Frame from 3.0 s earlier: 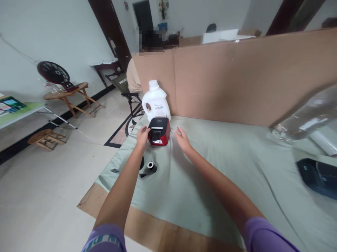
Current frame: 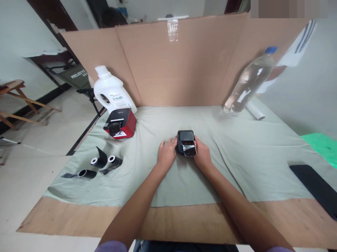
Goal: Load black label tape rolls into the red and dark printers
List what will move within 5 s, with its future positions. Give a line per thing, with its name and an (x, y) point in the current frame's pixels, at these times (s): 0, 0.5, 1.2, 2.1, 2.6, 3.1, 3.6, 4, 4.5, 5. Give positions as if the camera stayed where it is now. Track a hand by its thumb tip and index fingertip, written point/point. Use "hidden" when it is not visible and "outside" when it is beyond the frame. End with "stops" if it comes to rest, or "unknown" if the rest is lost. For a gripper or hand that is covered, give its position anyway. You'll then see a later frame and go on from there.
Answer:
black tape roll with wide white end: hidden hidden hidden hidden (172, 134) (101, 188) (111, 178) (109, 179) stops
black label tape roll: (98, 162) (98, 162) (98, 162) (98, 162) (98, 162) (98, 162) (98, 162) (98, 162) (93, 155) (171, 140)
left hand: (171, 150)/(179, 139) (171, 150)/(179, 139) (173, 146)/(178, 135) (186, 138)/(188, 136) (169, 137)/(171, 134) (106, 186)/(99, 184) (117, 179)/(111, 171) (101, 176)/(88, 166) (99, 154)/(99, 151) (174, 145)/(172, 145)
right hand: (194, 141)/(190, 137) (194, 142)/(191, 137) (194, 141)/(191, 136) (195, 143)/(192, 136) (194, 143)/(192, 136) (194, 142)/(193, 135) (194, 142)/(193, 135) (194, 142)/(193, 136) (194, 142)/(193, 135) (174, 139)/(172, 141)

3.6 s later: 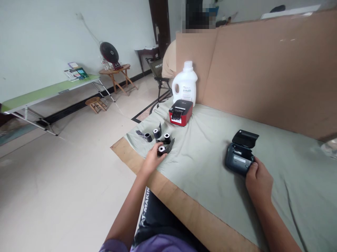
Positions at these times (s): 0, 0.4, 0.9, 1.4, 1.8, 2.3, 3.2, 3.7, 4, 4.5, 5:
dark blue-black label printer: (240, 155) (240, 155) (240, 155) (261, 157) (261, 157) (261, 157) (261, 157) (261, 157) (257, 158) (252, 161) (248, 162)
black label tape roll: (157, 133) (157, 133) (160, 128) (234, 148) (247, 150) (249, 159) (242, 152) (240, 153) (242, 153) hidden hidden
left hand: (166, 153)/(164, 145) (159, 145)/(154, 133) (164, 129)/(163, 127) (237, 154)/(230, 153) (234, 162)/(233, 159) (234, 163)/(232, 161) (242, 173)/(234, 161) (242, 172)/(234, 160) (242, 172)/(236, 161) (244, 177)/(245, 179) (232, 163)/(230, 158)
right hand: (253, 164)/(252, 156) (253, 164)/(252, 157) (253, 164)/(253, 156) (241, 148)/(235, 150) (247, 152)/(249, 152) (252, 158)/(249, 161) (245, 148)/(237, 146) (244, 149)/(242, 147) (249, 145)/(254, 138) (248, 156)/(246, 149) (237, 155)/(251, 148)

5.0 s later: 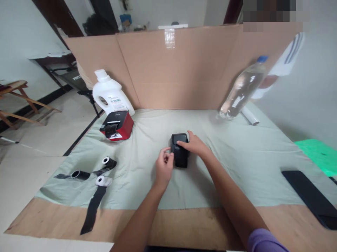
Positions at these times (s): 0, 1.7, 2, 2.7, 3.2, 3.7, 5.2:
red label printer with black lid: (118, 126) (118, 126) (115, 125) (171, 138) (179, 145) (179, 145) hidden
dark blue-black label printer: (180, 148) (242, 132) stops
left hand: (172, 154)/(171, 150) (102, 118)/(102, 119) (105, 125)/(104, 131) (159, 140)/(163, 144) (169, 146)/(173, 147) (169, 145)/(167, 142) (123, 132)/(119, 134)
right hand: (176, 144)/(185, 133) (157, 139)/(158, 127) (117, 137)/(127, 120) (173, 152)/(177, 136) (182, 159)/(187, 140) (183, 159)/(188, 142) unknown

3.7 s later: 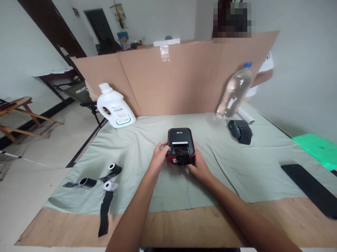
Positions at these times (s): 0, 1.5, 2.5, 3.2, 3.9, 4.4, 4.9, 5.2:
black label tape roll: (115, 169) (115, 169) (115, 169) (120, 157) (182, 155) (182, 144) (179, 143) (179, 144)
black label tape roll: hidden (121, 139) (108, 145) stops
left hand: (170, 147)/(169, 145) (128, 138)/(123, 140) (112, 147)/(105, 148) (121, 159)/(123, 152) (182, 170)/(175, 152) (181, 165)/(181, 171) (179, 153)/(181, 165) (179, 154)/(181, 166)

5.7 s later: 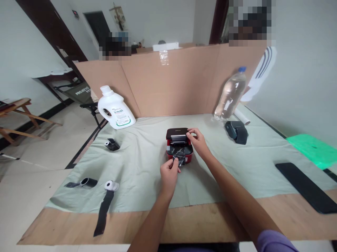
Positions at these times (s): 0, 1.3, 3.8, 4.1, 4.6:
red label printer with black lid: (179, 145) (180, 146) (121, 134) stops
black label tape roll: (111, 145) (111, 145) (102, 179) stops
left hand: (177, 158)/(177, 170) (110, 147)/(108, 141) (108, 131)/(110, 131) (123, 134)/(127, 133) (169, 165)/(167, 154)
right hand: (187, 133)/(188, 134) (191, 142)/(190, 135) unknown

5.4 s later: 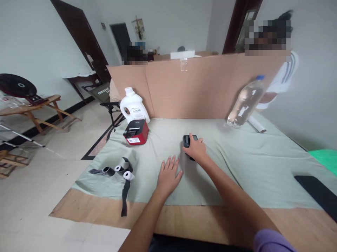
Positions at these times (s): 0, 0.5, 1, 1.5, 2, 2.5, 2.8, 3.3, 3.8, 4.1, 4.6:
black label tape roll: hidden hidden hidden hidden hidden (191, 142) (191, 142) (192, 139) (134, 150) (73, 197) (107, 179)
left hand: (181, 171)/(178, 159) (179, 158)/(178, 153) (180, 152)/(184, 142) (178, 152)/(185, 143) (182, 149)/(180, 136) (185, 139)/(185, 130) (186, 132)/(189, 129) (191, 142)/(194, 140) (142, 149)/(140, 146) (82, 191)/(76, 194) (116, 176)/(110, 179)
right hand: (183, 147)/(191, 134) (187, 142)/(196, 135) (198, 143)/(198, 139) (197, 143)/(197, 140) (190, 146)/(197, 139) (186, 150)/(200, 137) (186, 150)/(200, 137) (203, 143)/(206, 138) (206, 141)/(207, 140) (204, 142)/(206, 141) (202, 143)/(205, 142)

